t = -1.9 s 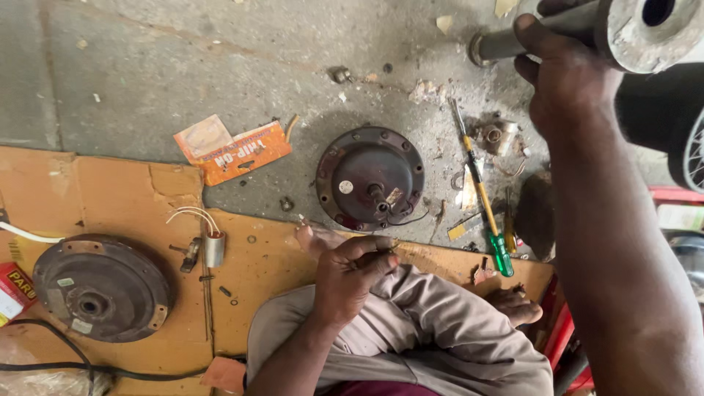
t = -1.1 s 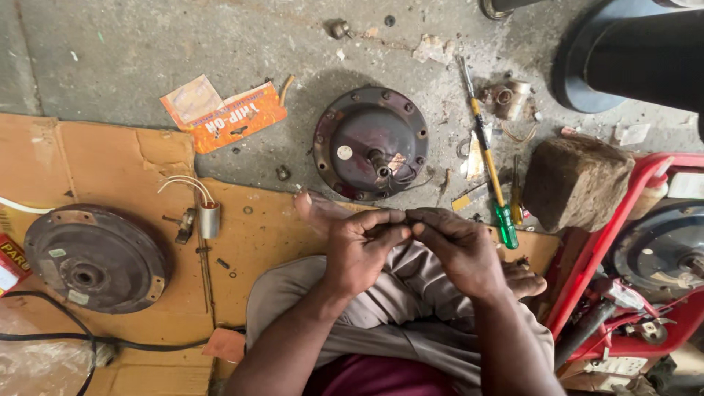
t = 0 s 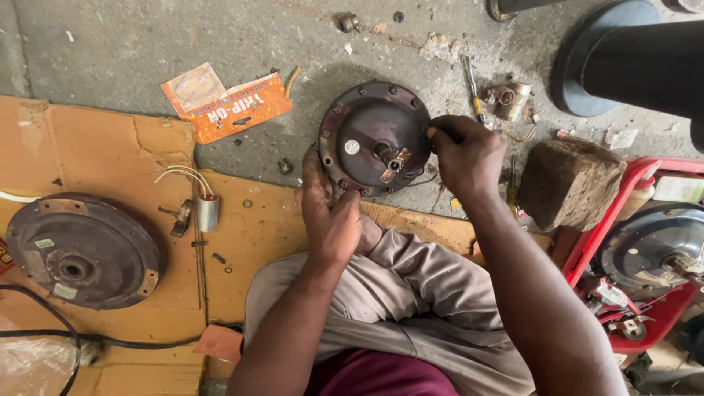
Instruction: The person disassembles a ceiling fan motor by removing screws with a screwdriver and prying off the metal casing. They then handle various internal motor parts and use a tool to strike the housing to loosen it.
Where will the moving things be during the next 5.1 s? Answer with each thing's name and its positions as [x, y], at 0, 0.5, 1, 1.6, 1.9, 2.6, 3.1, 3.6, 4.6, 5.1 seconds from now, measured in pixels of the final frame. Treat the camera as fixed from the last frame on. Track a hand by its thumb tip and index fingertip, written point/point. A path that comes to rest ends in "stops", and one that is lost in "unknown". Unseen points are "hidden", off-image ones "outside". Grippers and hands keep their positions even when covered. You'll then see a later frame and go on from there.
left hand: [353, 188]/[317, 143] [355, 188]/[330, 143] [358, 184]/[323, 141] [359, 186]/[322, 141] [361, 185]/[323, 140] [358, 181]/[316, 137] [360, 185]/[315, 138] [363, 187]/[317, 144] [372, 186]/[319, 143] [328, 180]/[310, 142]
right hand: [433, 133]/[436, 123] [433, 135]/[432, 125] [432, 136]/[434, 128] [436, 135]/[434, 125] [433, 135]/[432, 123] [438, 134]/[436, 124] [431, 135]/[431, 125] [433, 128]/[438, 125] [428, 125]/[434, 122] [414, 154]/[424, 163]

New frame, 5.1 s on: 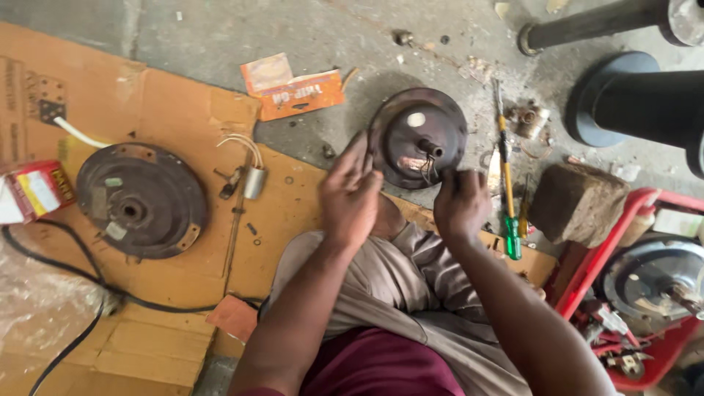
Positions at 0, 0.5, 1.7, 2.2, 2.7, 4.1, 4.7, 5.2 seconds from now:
dark maroon fan motor with shaft: [418, 137] [439, 138] [452, 134] [442, 124] [420, 133] [448, 150] [456, 165] [453, 166]
small dark screw: [238, 210] [248, 205] [466, 239] [486, 218] [511, 203] [477, 175] hidden hidden
left hand: [372, 169]/[362, 135] [246, 206]/[238, 202] [459, 238]/[445, 215] [461, 125]/[383, 95] [406, 90]/[415, 91] [432, 173]/[416, 116] [424, 176]/[427, 146] [427, 179]/[432, 150]
right hand: [446, 166]/[454, 174] [422, 172]/[428, 180] [458, 248]/[456, 235] [492, 228]/[491, 216] [514, 222]/[513, 211] [476, 183]/[476, 173] [477, 186]/[471, 182] [471, 190]/[470, 186]

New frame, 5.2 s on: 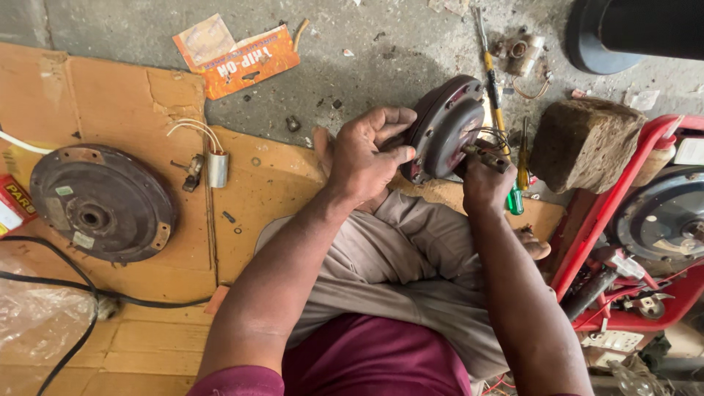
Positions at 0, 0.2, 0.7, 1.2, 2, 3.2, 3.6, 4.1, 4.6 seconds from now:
dark maroon fan motor with shaft: [443, 130] [446, 127] [445, 130] [431, 113] [419, 108] [400, 64] stops
long yellow screwdriver with green handle: [496, 112] [496, 112] [496, 112] [496, 112] [484, 111] [449, 208] [447, 208] [445, 220] [446, 228]
left hand: [412, 151]/[413, 116] [412, 150]/[413, 115] [410, 151]/[411, 116] [392, 117]/[389, 85] [415, 107]/[381, 91] [401, 89]/outside [403, 87]/outside [400, 86]/outside [399, 82]/outside
right hand: [472, 152]/[471, 147] [473, 151]/[474, 146] [466, 156]/[467, 145] [466, 148]/[457, 140] [495, 176]/[513, 169] [496, 286]/[497, 266] [491, 282]/[493, 264] [493, 276]/[477, 280] [476, 297]/[478, 273]

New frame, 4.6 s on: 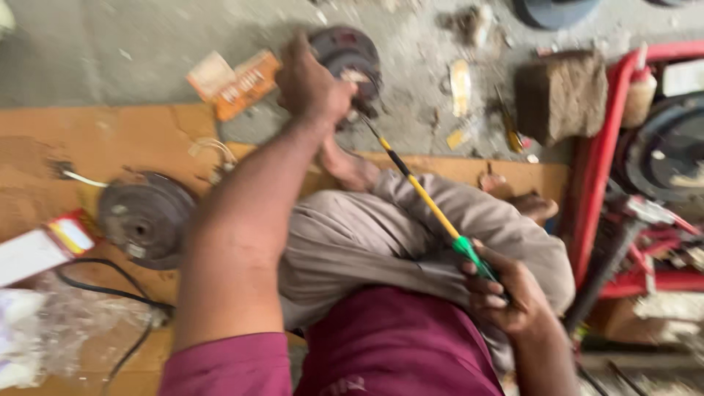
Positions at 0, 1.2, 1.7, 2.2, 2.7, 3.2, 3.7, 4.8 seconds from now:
dark maroon fan motor with shaft: [342, 70] [341, 76] [340, 80] [339, 75] [347, 43] [340, 73] [343, 93] [349, 65]
long yellow screwdriver with green handle: [427, 199] [427, 193] [427, 190] [433, 192] [441, 184] [433, 183] [437, 200] [443, 187]
left hand: [351, 85]/[298, 27] [347, 91]/[311, 32] [349, 92]/[309, 37] [347, 83]/[302, 27] [350, 71]/[307, 15] [346, 86]/[307, 34] [354, 106]/[311, 61] [368, 92]/[308, 19]
right hand: [468, 257]/[467, 235] [465, 257]/[464, 232] [467, 259]/[469, 235] [474, 250]/[476, 231] [473, 296]/[470, 272] [501, 256]/[492, 222] [479, 293]/[464, 269] [496, 264]/[486, 237]

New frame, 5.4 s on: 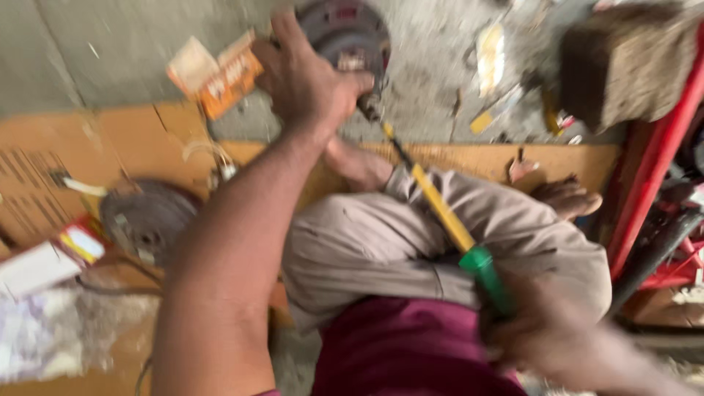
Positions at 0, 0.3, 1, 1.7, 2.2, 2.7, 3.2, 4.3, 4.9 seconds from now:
dark maroon fan motor with shaft: [342, 49] [343, 56] [339, 61] [329, 76] [331, 66] [339, 56] [330, 79] hidden [357, 86]
long yellow screwdriver with green handle: [438, 207] [465, 201] [432, 213] [451, 220] [412, 215] [440, 194] [436, 222] [417, 197] [499, 204]
left hand: [366, 87]/[290, 24] [370, 87]/[291, 21] [359, 98]/[283, 33] [354, 100]/[275, 36] [349, 91]/[273, 39] [346, 89]/[290, 53] [351, 108]/[284, 41] unknown
right hand: [515, 323]/[500, 289] [527, 305]/[493, 275] [492, 307]/[496, 288] [505, 285]/[516, 256] [456, 325]/[457, 309] [508, 339]/[489, 300] [485, 295]/[493, 261] [488, 318]/[473, 284] [506, 338]/[500, 313]

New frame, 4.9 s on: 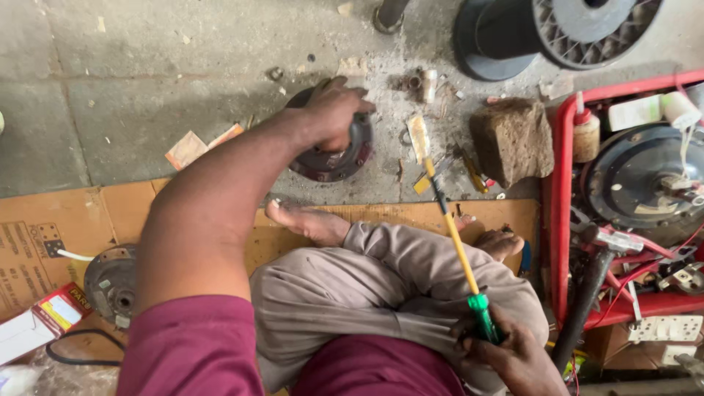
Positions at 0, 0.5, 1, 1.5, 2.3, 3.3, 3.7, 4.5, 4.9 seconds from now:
dark maroon fan motor with shaft: [328, 135] [320, 132] [332, 122] [331, 125] [333, 124] [332, 121] [321, 120] [336, 125] [316, 125]
long yellow screwdriver with green handle: [451, 225] [437, 235] [412, 243] [409, 244] [419, 240] [410, 241] [411, 239] [424, 217] [416, 233]
left hand: [329, 140]/[364, 93] [340, 133]/[291, 123] [352, 143]/[282, 106] [350, 145]/[283, 109] [353, 144]/[285, 113] [352, 143]/[285, 113] [343, 138]/[270, 109] [343, 135]/[285, 104] [340, 145]/[265, 116]
right hand: [470, 347]/[463, 325] [487, 312]/[484, 289] [459, 303]/[446, 285] [453, 299]/[440, 283] [460, 306]/[462, 279] [466, 338]/[468, 306] [452, 311]/[445, 288] [461, 326]/[458, 308] [469, 306]/[470, 276]

